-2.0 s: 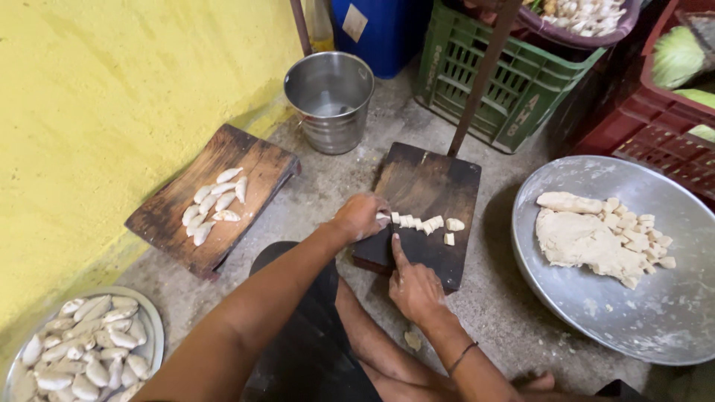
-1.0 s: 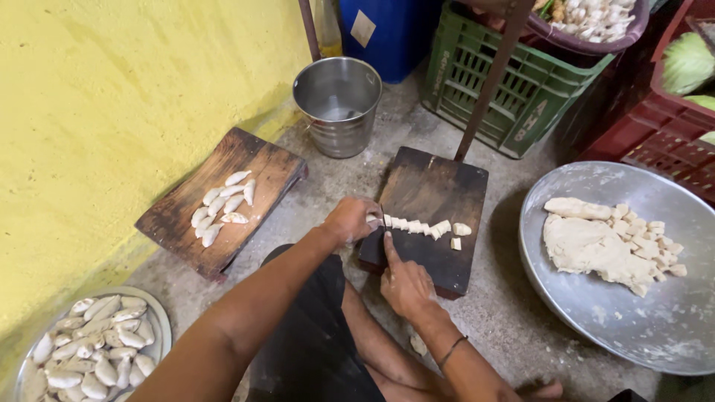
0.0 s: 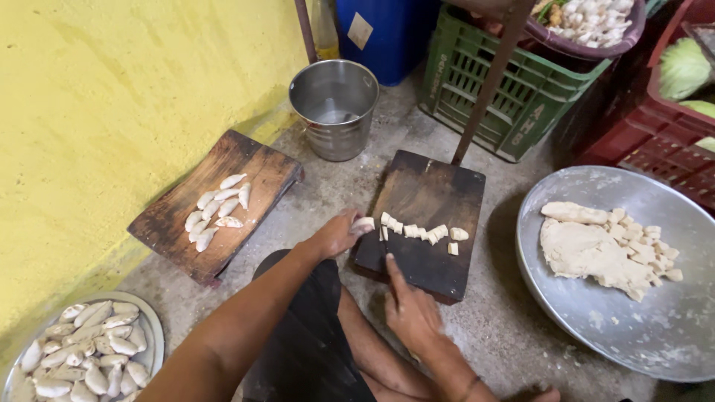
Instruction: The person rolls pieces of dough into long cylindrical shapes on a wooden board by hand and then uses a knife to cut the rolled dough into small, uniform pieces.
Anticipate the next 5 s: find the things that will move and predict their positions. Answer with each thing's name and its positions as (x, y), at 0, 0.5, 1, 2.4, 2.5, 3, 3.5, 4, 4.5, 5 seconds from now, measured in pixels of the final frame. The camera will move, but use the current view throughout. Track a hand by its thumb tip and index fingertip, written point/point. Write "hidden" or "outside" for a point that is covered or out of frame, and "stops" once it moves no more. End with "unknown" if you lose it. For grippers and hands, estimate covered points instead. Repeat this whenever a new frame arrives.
red-handled knife: (387, 250) (402, 325) (402, 325) (402, 325) (402, 325) (402, 325) (395, 317) (459, 319) (475, 222) (472, 223)
thin dough rope: (362, 224) (417, 205) (413, 209) (422, 200) (420, 208) (413, 197) (423, 169) (420, 209) (424, 177) (419, 176)
bunch of cut dough pieces: (423, 232) (423, 232) (410, 231) (650, 239) stops
left hand: (369, 224)/(364, 210) (421, 205)/(424, 189) (398, 231)/(385, 206) (489, 196)/(473, 168) (448, 221)/(438, 193) (453, 193)/(445, 167) (467, 141)/(452, 110) (447, 234)/(439, 202) (469, 162)/(452, 137) (464, 163)/(450, 133)
right hand: (390, 296)/(394, 254) (436, 304)/(440, 286) (426, 253)/(429, 223) (637, 279)/(643, 268) (605, 260)/(604, 252) (438, 290)/(435, 290) (417, 328)/(420, 311) (486, 339)/(485, 321) (478, 219)/(488, 217) (463, 222)/(477, 225)

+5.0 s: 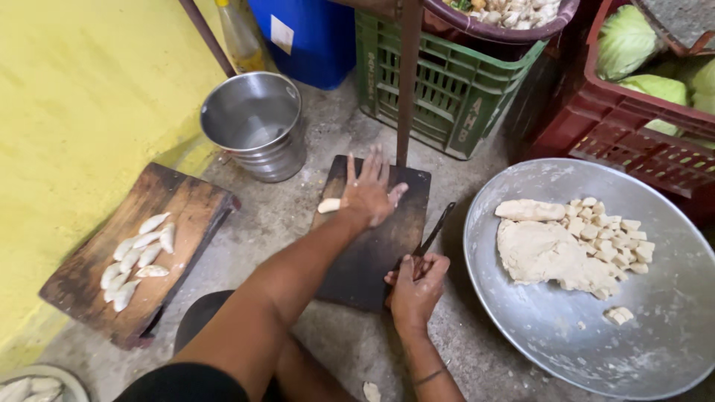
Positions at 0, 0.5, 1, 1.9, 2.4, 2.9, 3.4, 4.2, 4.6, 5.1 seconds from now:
red-handled knife: (425, 248) (433, 258) (441, 254) (438, 248) (406, 257) (401, 264) (395, 256) (386, 256) (387, 271) (381, 272)
thin dough rope: (357, 204) (359, 242) (364, 207) (362, 245) (360, 248) (358, 247) (355, 249) (348, 248) (361, 259) (359, 251)
left hand: (404, 185)/(386, 152) (400, 262)/(389, 226) (424, 187)/(388, 149) (398, 258)/(395, 232) (386, 253)/(396, 247) (386, 255)/(392, 249) (379, 256)/(387, 247) (369, 253)/(377, 245) (363, 260)/(368, 250) (363, 251)/(368, 243)
right hand: (406, 256)/(421, 257) (418, 263)/(433, 264) (421, 262)/(434, 263) (421, 271)/(442, 256) (401, 307)/(410, 267) (397, 313)/(402, 272) (390, 306)/(396, 267) (385, 308)/(388, 267) (385, 327)/(391, 284) (378, 333)/(386, 286)

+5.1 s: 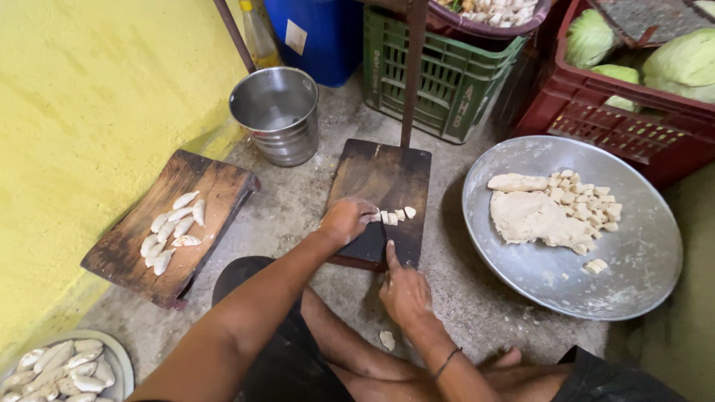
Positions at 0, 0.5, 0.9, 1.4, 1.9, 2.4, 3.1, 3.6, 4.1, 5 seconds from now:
red-handled knife: (387, 238) (379, 233) (370, 226) (365, 227) (372, 240) (368, 246) (363, 253) (355, 250) (370, 242) (373, 229)
thin dough rope: (368, 217) (363, 218) (358, 220) (351, 222) (346, 229) (354, 234) (348, 236) (346, 236) (339, 235) hidden
left hand: (371, 216)/(375, 210) (364, 220)/(369, 214) (362, 223)/(363, 218) (358, 224)/(356, 217) (349, 233)/(350, 223) (358, 237)/(359, 231) (354, 239)/(353, 233) (348, 238)/(349, 234) (358, 233)/(344, 209) (369, 150)/(347, 132)
right hand: (388, 281)/(393, 243) (383, 274)/(384, 235) (375, 262)/(374, 228) (373, 264)/(372, 231) (376, 278)/(378, 241) (378, 291)/(376, 246) (374, 292)/(372, 254) (368, 288)/(364, 251) (376, 282)/(378, 245) (378, 281)/(382, 246)

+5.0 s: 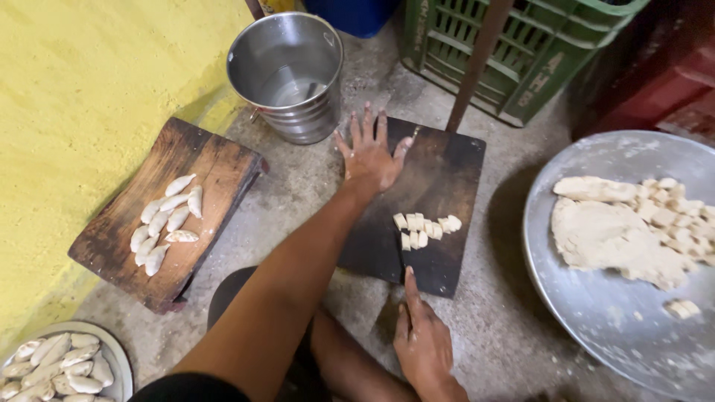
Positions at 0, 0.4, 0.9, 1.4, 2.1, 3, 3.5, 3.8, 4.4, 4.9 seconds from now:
red-handled knife: (404, 264) (402, 255) (400, 246) (385, 250) (372, 256) (426, 317) stops
thin dough rope: hidden hidden (366, 253) (366, 251) (349, 259) (358, 231) (365, 239) (376, 248) hidden hidden
left hand: (406, 138)/(379, 109) (393, 203)/(362, 174) (360, 260)/(362, 244) (365, 258)/(365, 253) (347, 263)/(346, 257) (346, 245)/(360, 230) (354, 226)/(374, 228) (375, 238)/(386, 241) (413, 263)/(415, 225) (431, 233)/(434, 212)
right hand: (403, 312)/(411, 270) (402, 316)/(408, 272) (398, 319)/(406, 270) (383, 324)/(383, 273) (371, 329)/(371, 279) (388, 269)/(380, 244) (434, 249)/(421, 240) (460, 256)/(446, 256) (428, 259)/(435, 239) (453, 241)/(450, 221)

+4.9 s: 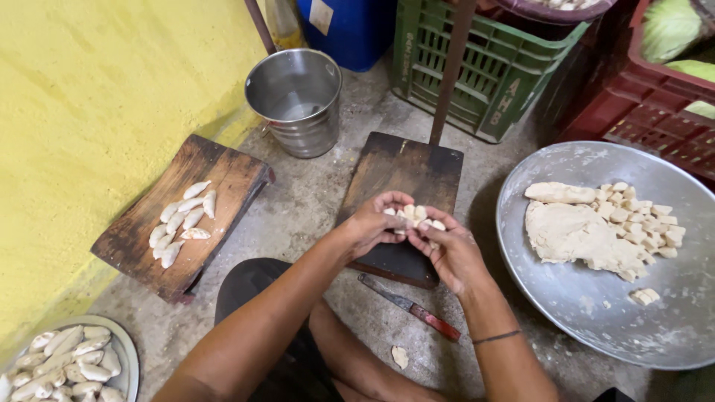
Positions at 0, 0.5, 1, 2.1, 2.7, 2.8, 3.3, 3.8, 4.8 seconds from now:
bunch of cut dough pieces: (413, 217) (604, 205) (605, 196) stops
thick dough log: (560, 193) (560, 193) (560, 193) (556, 192) (568, 186) (523, 194) (390, 227) (405, 241) (375, 238)
left hand: (408, 221)/(409, 205) (618, 193)/(621, 184) (636, 231)/(652, 188) (553, 208)/(557, 198) (522, 203)/(531, 187) (486, 203)/(497, 192) (387, 229)/(390, 216) (379, 247)/(401, 203) (345, 244)/(350, 207)
right hand: (425, 224)/(422, 209) (654, 218)/(662, 196) outside (703, 209)/(693, 205) (597, 200)/(592, 174) (539, 208)/(544, 180) (394, 241)/(398, 213) (400, 250)/(409, 216) (391, 246)/(380, 228)

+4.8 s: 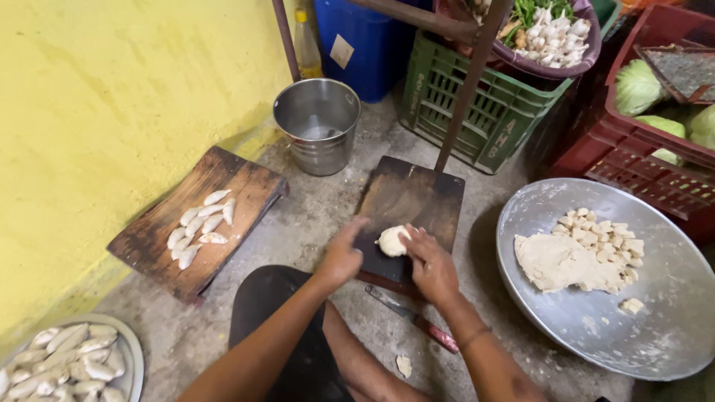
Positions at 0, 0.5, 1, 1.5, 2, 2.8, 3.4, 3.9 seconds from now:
thick dough log: (393, 240) (393, 221) (397, 224) (399, 232) (398, 194) (400, 191) (411, 220) (460, 275)
left hand: (360, 246)/(368, 213) (352, 209)/(352, 226) (355, 218)/(353, 235) (353, 217)/(356, 239) (350, 213)/(354, 237) (346, 207)/(353, 233) (357, 194)/(353, 187) (466, 314)/(463, 300)
right hand: (407, 249)/(398, 232) (373, 199)/(380, 203) (371, 214)/(379, 208) (380, 211)/(390, 214) (374, 164)/(389, 163) (377, 169)/(389, 145) (390, 229)/(395, 208) (452, 250)/(451, 242)

